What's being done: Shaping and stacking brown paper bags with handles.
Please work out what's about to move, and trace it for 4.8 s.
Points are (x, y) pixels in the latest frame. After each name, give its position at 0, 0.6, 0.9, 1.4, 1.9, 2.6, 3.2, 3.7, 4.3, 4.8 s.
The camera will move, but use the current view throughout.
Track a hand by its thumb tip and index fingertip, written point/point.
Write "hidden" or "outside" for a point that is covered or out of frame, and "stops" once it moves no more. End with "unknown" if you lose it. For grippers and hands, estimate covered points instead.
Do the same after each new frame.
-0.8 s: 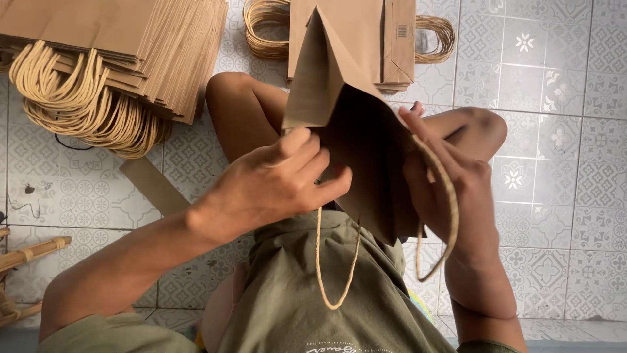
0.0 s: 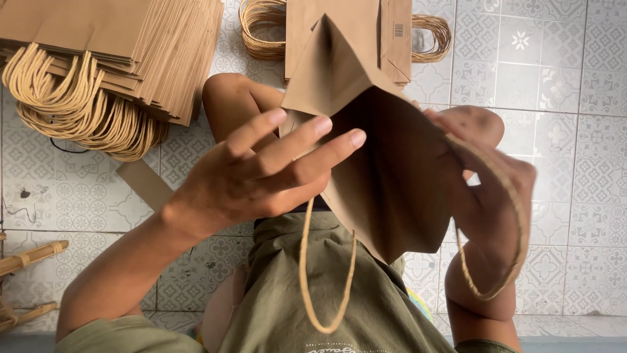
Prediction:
brown paper bag with twisted handles: (370, 142) (369, 193) (334, 193) (313, 67) (362, 60) (337, 106) (361, 98) (349, 137) (346, 143) (329, 116)
left hand: (322, 142)/(320, 158) (329, 150)/(324, 132) (290, 64)/(317, 59) (273, 97)/(263, 17) (273, 126)/(265, 84) (283, 157)/(273, 117) (287, 160)/(288, 146) (270, 131)/(269, 128) (258, 115)/(247, 132) (298, 124)/(290, 96)
right hand: (453, 149)/(441, 137) (430, 198)/(337, 154) (349, 134)/(339, 74) (411, 67)/(407, 72) (405, 110)/(435, 69) (387, 163)/(401, 139) (409, 150)/(406, 146) (404, 163)/(404, 156) (411, 156)/(408, 155) (318, 204)/(299, 193)

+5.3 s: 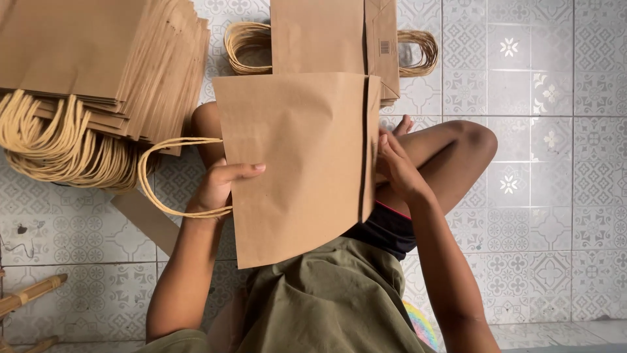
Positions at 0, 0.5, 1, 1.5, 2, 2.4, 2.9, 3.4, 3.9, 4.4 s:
brown paper bag with twisted handles: (302, 162) (365, 86) (340, 28) (339, 27) (339, 35) stops
left hand: (266, 169)/(263, 143) (205, 76)/(238, 77) (238, 32)/(235, 30) (277, 31)/(268, 8) (290, 37)/(267, 17) (290, 39)/outside (306, 43)/(286, 12) (323, 38)/(315, 10) (339, 41)/(330, 16) (337, 40)/(322, 13)
right hand: (382, 132)/(370, 121) (430, 81)/(432, 67) (394, 24)/(412, 4) (384, 30)/(408, 15) (382, 34)/(403, 27) (379, 44)/(401, 28) (376, 31)/(402, 10) (365, 35)/(389, 7) (343, 52)/(359, 20) (353, 47)/(376, 18)

